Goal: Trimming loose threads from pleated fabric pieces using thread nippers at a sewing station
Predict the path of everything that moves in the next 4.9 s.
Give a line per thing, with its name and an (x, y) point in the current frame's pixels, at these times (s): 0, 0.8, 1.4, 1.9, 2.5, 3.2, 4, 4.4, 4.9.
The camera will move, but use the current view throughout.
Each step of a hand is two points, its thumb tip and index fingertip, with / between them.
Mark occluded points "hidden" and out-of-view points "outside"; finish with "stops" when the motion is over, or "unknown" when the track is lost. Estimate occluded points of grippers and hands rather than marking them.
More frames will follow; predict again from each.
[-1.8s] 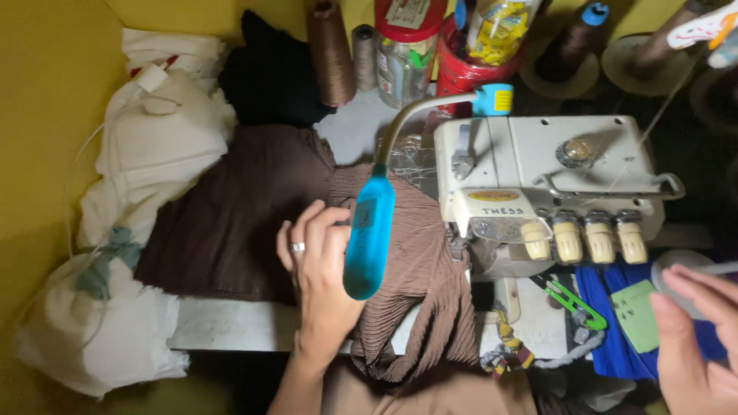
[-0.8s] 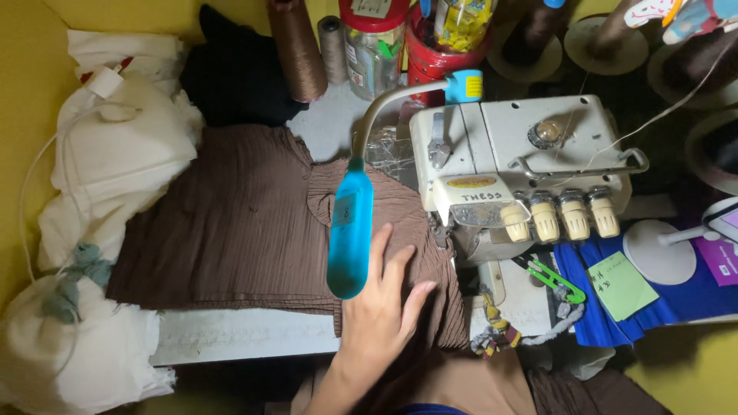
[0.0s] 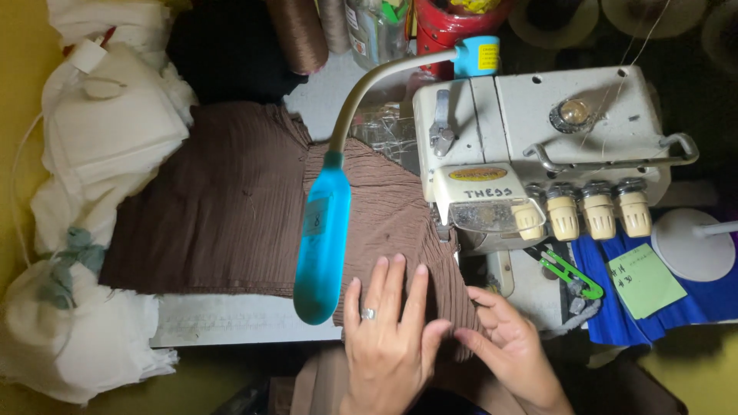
brown pleated fabric piece: (390, 236) (393, 239) (379, 205) (359, 182) (344, 213) (368, 218) (340, 252) (389, 288) (388, 289)
left hand: (446, 321)/(423, 269) (409, 180)/(403, 149) (399, 102)/(388, 90) (355, 74)/(342, 79) (295, 147)/(304, 122) (411, 253)/(405, 236) (190, 233)/(183, 199) (420, 265)/(430, 244) (443, 254)/(429, 254)
right hand: (461, 335)/(465, 292) (430, 338)/(429, 320) (424, 293)/(424, 265) (417, 291)/(423, 261) (395, 304)/(386, 286) (436, 304)/(432, 295) (426, 313)/(438, 321) (459, 329)/(439, 318) (440, 309)/(436, 294)

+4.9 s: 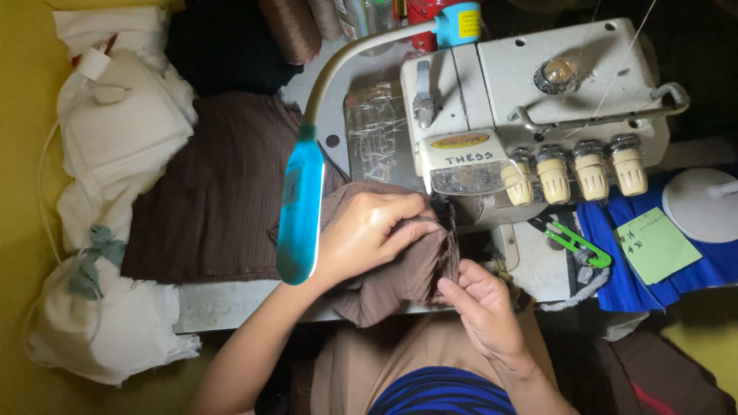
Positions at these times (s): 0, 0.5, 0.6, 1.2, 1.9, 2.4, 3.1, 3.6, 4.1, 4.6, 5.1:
green thread nippers: (572, 241) (572, 241) (572, 241) (572, 241) (572, 241) (572, 241) (572, 241) (572, 241) (555, 244) (468, 266) (441, 280)
brown pleated fabric piece: (386, 265) (389, 250) (391, 251) (380, 262) (385, 235) (370, 228) (368, 214) (342, 180) (327, 184) (297, 212) (283, 234)
left hand: (433, 225)/(421, 227) (448, 223)/(420, 218) (445, 222)/(421, 217) (417, 214)/(425, 214) (427, 199)/(403, 200) (423, 224)/(427, 212) (433, 248)/(423, 229) (411, 203)/(388, 173) (375, 154)/(316, 111) (354, 216)/(329, 176) (383, 264)/(356, 261)
right hand: (442, 283)/(437, 269) (475, 265)/(441, 265) (464, 270)/(444, 275) (439, 288)/(443, 289) (430, 291)/(426, 287) (432, 296)/(428, 290) (441, 290)/(462, 263) (440, 252)/(430, 235) (556, 263)/(564, 233) (471, 274)/(470, 254) (449, 289)/(443, 277)

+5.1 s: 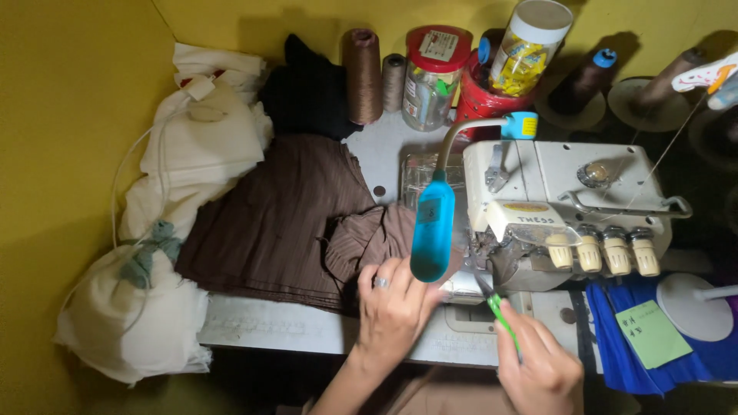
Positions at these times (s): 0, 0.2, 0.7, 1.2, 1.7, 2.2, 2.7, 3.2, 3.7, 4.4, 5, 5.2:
green thread nippers: (497, 309) (539, 340) (558, 324) stops
brown pleated fabric piece: (381, 244) (378, 252) (387, 339) (505, 379) (457, 336) (321, 261) (297, 205) (299, 218) (245, 216) stops
brown pleated fabric piece: hidden hidden hidden hidden hidden hidden hidden hidden (612, 407) outside outside outside
left hand: (447, 289)/(424, 282) (423, 288)/(420, 292) (468, 380)/(484, 365) outside (307, 352)/(332, 333) (132, 263)/(144, 211) (167, 245)/(202, 231) (192, 275)/(203, 244) (383, 338)/(395, 320) (568, 379)/(567, 376) outside outside
right hand: (502, 318)/(501, 306) (538, 359)/(544, 333) (571, 348)/(573, 323) (594, 331)/(572, 309) (577, 312)/(576, 305) (459, 292)/(434, 270) (378, 260)/(367, 255) (384, 296)/(375, 287) (629, 378)/(615, 366) outside outside outside

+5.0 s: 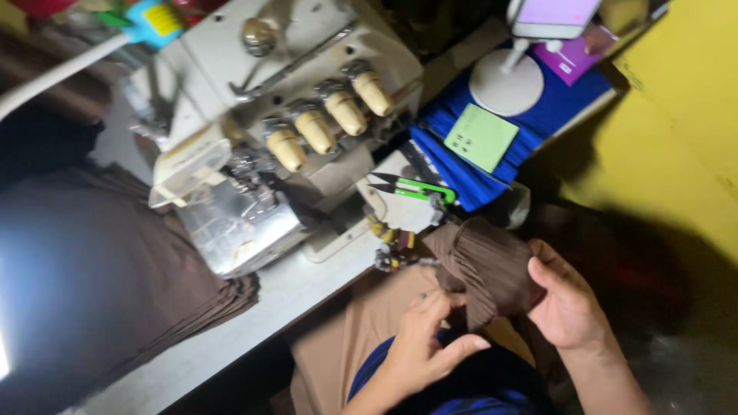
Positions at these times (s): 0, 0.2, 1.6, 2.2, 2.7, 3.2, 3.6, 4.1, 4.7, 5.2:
brown pleated fabric piece: (484, 267) (448, 275) (221, 298) (217, 269) (248, 260) (222, 241) (213, 227) (214, 222) (215, 240) (201, 234)
left hand: (482, 336)/(471, 307) (442, 322)/(427, 312) (207, 262)/(157, 232) (238, 255)/(216, 228) (234, 254)/(193, 208) (189, 194)/(152, 152) (159, 132)/(127, 97) (270, 313)/(278, 273) (192, 265)/(158, 239) (166, 186)/(100, 142)
right hand: (534, 263)/(526, 256) (485, 276)/(478, 269) (356, 356)/(353, 328) unknown

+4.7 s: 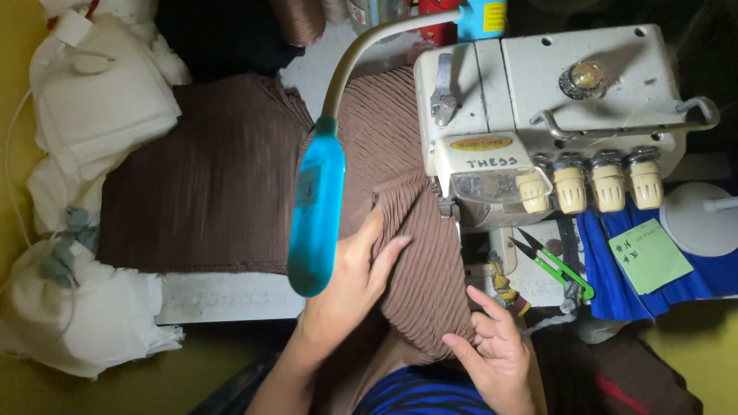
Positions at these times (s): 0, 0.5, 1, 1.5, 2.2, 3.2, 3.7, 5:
brown pleated fabric piece: (404, 219) (397, 207) (394, 178) (374, 171) (321, 180) (355, 210) (356, 236) (351, 227)
left hand: (405, 240)/(389, 200) (387, 148)/(380, 87) (380, 71)/(369, 35) (320, 70)/(303, 46) (421, 257)/(426, 212) (253, 140)/(226, 134) (360, 223)/(370, 207) (454, 221)/(446, 213)
right hand: (448, 340)/(474, 288) (448, 304)/(448, 279) (447, 262)/(438, 243) (391, 274)/(407, 235) (432, 285)/(428, 279) (441, 271)/(461, 266) (446, 275)/(459, 260) (468, 269)/(454, 265)

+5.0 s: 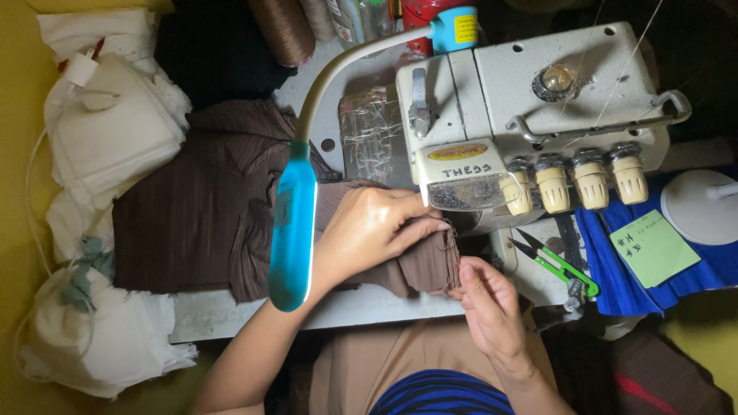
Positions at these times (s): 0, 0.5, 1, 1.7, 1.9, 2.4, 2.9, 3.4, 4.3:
green thread nippers: (556, 262) (556, 262) (556, 262) (556, 262) (556, 262) (556, 262) (547, 265) (493, 301) (567, 294)
brown pleated fabric piece: (346, 236) (349, 236) (340, 238) (342, 231) (340, 231) (324, 209) (295, 205) (279, 207) (176, 168)
left hand: (441, 224)/(434, 217) (445, 218)/(438, 207) (405, 206)/(392, 206) (445, 271)/(433, 224) (446, 267)/(441, 221) (416, 233)/(399, 206) (383, 140)/(368, 159) (312, 183)/(305, 189) outside
right hand: (465, 270)/(452, 267) (443, 278)/(448, 271) (429, 283)/(429, 291) (452, 298)/(445, 322) (456, 298)/(449, 321) (443, 244)/(441, 276) (539, 282)/(557, 254) (490, 314)/(495, 289) (560, 301)/(577, 285)

